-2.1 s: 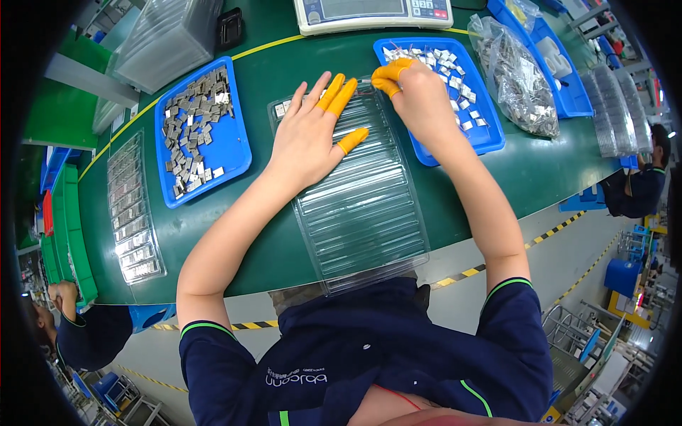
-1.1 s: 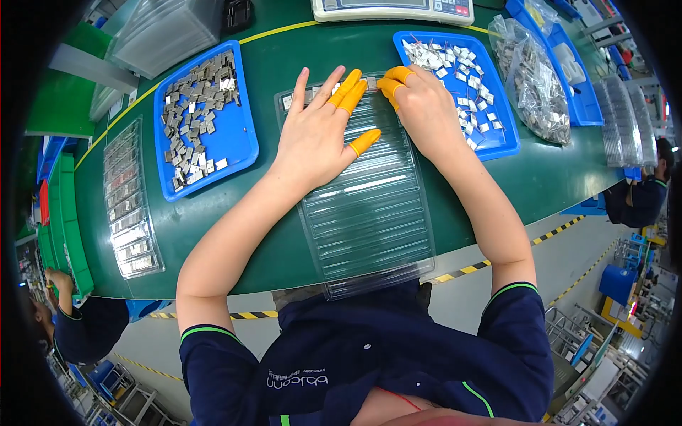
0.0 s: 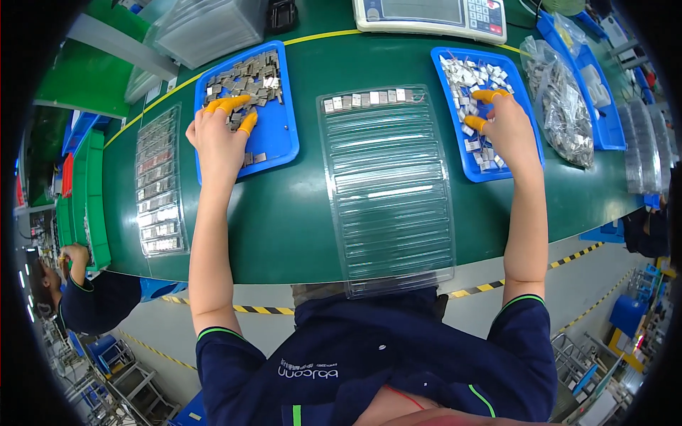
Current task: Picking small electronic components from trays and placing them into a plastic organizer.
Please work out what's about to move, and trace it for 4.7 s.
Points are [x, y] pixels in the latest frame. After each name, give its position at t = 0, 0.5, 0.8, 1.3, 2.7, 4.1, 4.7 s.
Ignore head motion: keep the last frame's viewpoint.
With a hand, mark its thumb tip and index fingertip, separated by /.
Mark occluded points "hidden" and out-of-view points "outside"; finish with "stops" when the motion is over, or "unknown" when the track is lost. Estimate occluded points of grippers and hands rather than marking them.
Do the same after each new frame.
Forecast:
small metal shell: hidden hidden hidden [241, 86] [317, 113] [355, 190] [333, 170]
white wired insert: hidden hidden hidden [469, 90] [485, 103] [368, 192] hidden
left hand: [250, 118]/[238, 106] [244, 114]/[241, 104] [244, 113]/[243, 105] [244, 98]/[239, 87] [309, 122]/[315, 109] [342, 198]/[341, 180] [320, 180]/[320, 160]
right hand: [481, 113]/[484, 102] [483, 110]/[483, 98] [481, 111]/[479, 101] [476, 98]/[479, 87] [487, 116]/[495, 103] [375, 194]/[372, 174] [346, 173]/[346, 158]

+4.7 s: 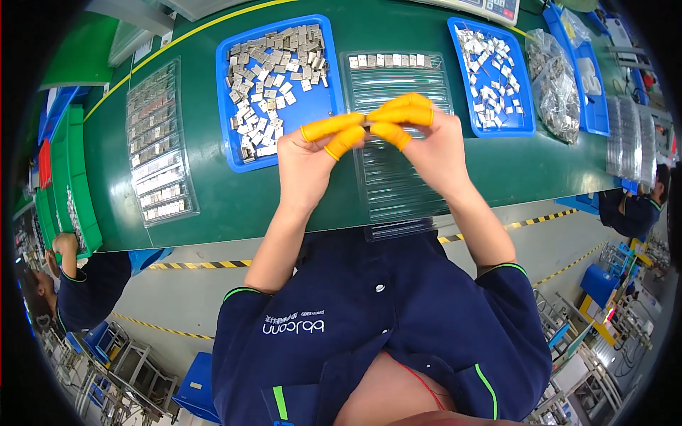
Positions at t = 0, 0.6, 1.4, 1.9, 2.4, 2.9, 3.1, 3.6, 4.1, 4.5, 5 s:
small metal shell: [365, 124] [358, 79] stops
small metal shell: hidden hidden [311, 89] [377, 124] [379, 131] [376, 126] [373, 81] [368, 77] stops
small metal shell: hidden hidden hidden hidden hidden hidden hidden hidden [324, 65] [296, 58] [340, 97]
white wired insert: hidden hidden [487, 74] [391, 121] [388, 130] hidden hidden hidden hidden hidden hidden
left hand: [352, 133]/[351, 114] [304, 93]/[287, 79] [308, 96]/[302, 84] [368, 133]/[365, 115] [369, 140]/[367, 124] [366, 134]/[367, 120] [331, 97]/[333, 84] [317, 77]/[310, 63] [317, 73]/[311, 57] [294, 67]/[288, 58] [332, 108]/[332, 96]
right hand: [379, 127]/[379, 114] [471, 83]/[473, 71] [487, 84]/[493, 79] [405, 129]/[405, 115] [399, 144]/[399, 128] [380, 137]/[378, 120] [381, 91]/[382, 81] [463, 76]/[467, 62] [478, 99]/[485, 91] [495, 93]/[500, 81] [486, 88]/[492, 79]

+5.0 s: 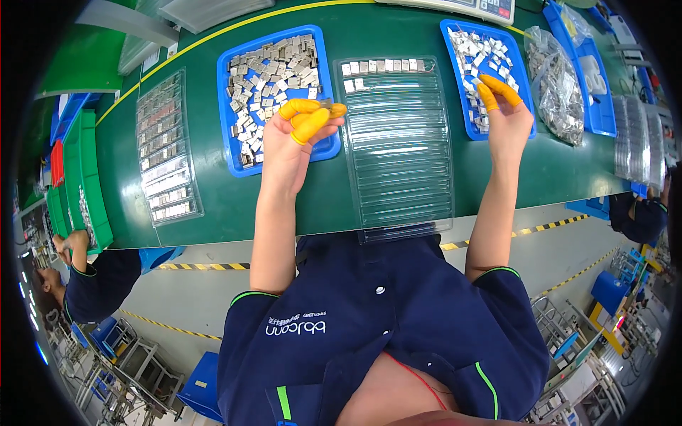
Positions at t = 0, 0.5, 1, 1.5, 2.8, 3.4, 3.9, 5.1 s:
small metal shell: [326, 105] [365, 132] [365, 142] [365, 156] [367, 83] stops
small metal shell: hidden hidden hidden hidden hidden [307, 92] [335, 106] [377, 135]
white wired insert: [477, 81] [378, 126] [373, 139] hidden hidden hidden hidden hidden
white wired insert: hidden hidden hidden hidden hidden hidden [485, 87] [383, 134]
left hand: [319, 116]/[320, 105] [353, 143]/[349, 126] [358, 156]/[355, 137] [351, 164]/[353, 141] [312, 104]/[306, 91] [297, 95]/[300, 85] [326, 112]/[323, 100] [364, 138]/[365, 123]
right hand: [479, 89]/[485, 79] [390, 127]/[385, 111] [384, 145]/[384, 129] [372, 164]/[370, 146] [476, 103]/[484, 89] [473, 108]/[478, 98] [486, 101]/[488, 90] [391, 144]/[393, 125]

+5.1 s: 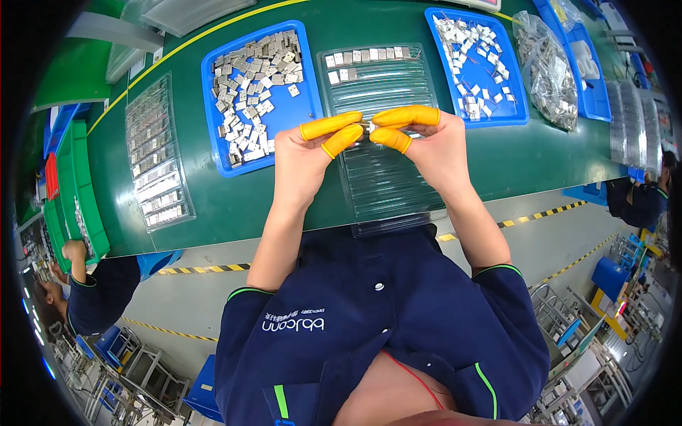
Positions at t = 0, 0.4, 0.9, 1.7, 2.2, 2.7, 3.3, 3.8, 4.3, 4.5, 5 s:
small metal shell: [364, 126] [363, 135] [363, 74] stops
small metal shell: hidden hidden hidden hidden [309, 104] [334, 105] [360, 110] [371, 125] [359, 112] [374, 72] [371, 70]
white wired insert: hidden hidden hidden hidden [499, 66] [479, 66] [393, 101] [380, 123] hidden hidden hidden
left hand: [352, 130]/[353, 115] [352, 142]/[357, 126] [292, 103]/[284, 90] [292, 101]/[280, 91] [308, 111]/[302, 97] [326, 115]/[322, 96] [354, 120]/[349, 105] [359, 131]/[357, 114] [355, 126]/[352, 108] [292, 96]/[278, 78] [297, 94]/[281, 83]
right hand: [380, 135]/[382, 115] [366, 145]/[365, 132] [373, 78]/[376, 69] [466, 98]/[475, 91] [497, 78]/[499, 72] [485, 74]/[489, 67] [404, 104]/[406, 87] [387, 130]/[383, 112] [367, 122]/[366, 111] [382, 79]/[386, 70] [469, 78]/[471, 69]

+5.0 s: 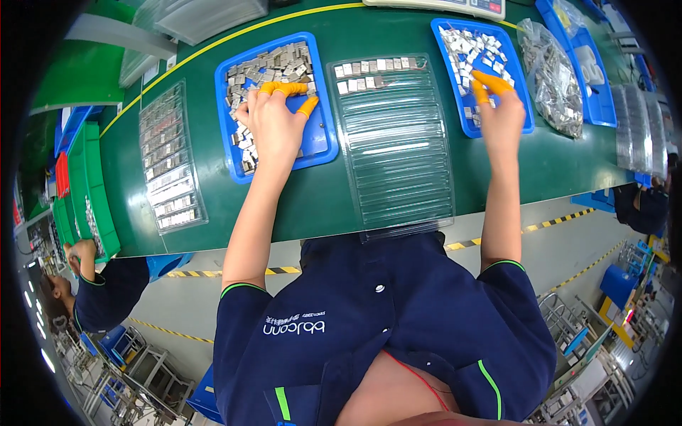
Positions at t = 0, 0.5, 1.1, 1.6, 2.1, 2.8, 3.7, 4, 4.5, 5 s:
small metal shell: hidden hidden [297, 107] [346, 121] [352, 125] [378, 157] [388, 80] stops
small metal shell: hidden hidden hidden hidden hidden hidden hidden hidden [293, 82] [351, 108]
white wired insert: hidden hidden [444, 83] [358, 114] [363, 122] hidden hidden hidden hidden hidden
white wired insert: hidden hidden hidden hidden hidden hidden hidden hidden [474, 82] [437, 93]
left hand: [309, 103]/[293, 93] [298, 105]/[288, 96] [301, 117]/[290, 108] [339, 135]/[334, 114] [343, 140]/[337, 119] [364, 163]/[366, 144] [361, 123]/[349, 84] [278, 115]/[267, 104] [280, 98]/[270, 90] [342, 115]/[340, 100]
right hand: [475, 88]/[478, 78] [484, 96]/[493, 91] [454, 90]/[453, 75] [374, 118]/[371, 100] [382, 125]/[379, 108] [381, 158]/[372, 146] [415, 84]/[418, 75] [473, 99]/[477, 93] [476, 89]/[481, 91] [441, 96]/[439, 84]

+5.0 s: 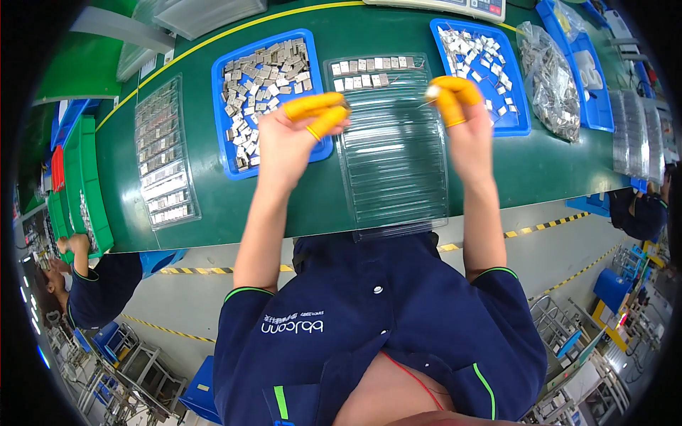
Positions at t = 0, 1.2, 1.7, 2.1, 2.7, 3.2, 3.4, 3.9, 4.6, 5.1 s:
small metal shell: [346, 105] [386, 146] [389, 96] [392, 77] stops
small metal shell: hidden hidden hidden hidden hidden [348, 115] [347, 122] [353, 125] [358, 126] [367, 128]
white wired insert: hidden hidden hidden hidden [466, 83] [377, 113] [357, 120] [362, 126] [367, 126] hidden
left hand: [337, 113]/[336, 98] [375, 144]/[378, 133] [340, 116]/[344, 103] [255, 112]/[253, 100] [270, 96]/[255, 93] [338, 122]/[337, 106] [341, 124]/[339, 110] [347, 130]/[345, 116] [349, 132]/[345, 116] [360, 135]/[362, 119]
right hand: [437, 95]/[436, 83] [393, 149]/[388, 136] [399, 103]/[398, 93] [422, 83]/[418, 71] [467, 91]/[476, 87] [390, 119]/[390, 106] [369, 128]/[369, 113] [373, 131]/[373, 117] [377, 132]/[378, 117] [375, 139]/[375, 124]

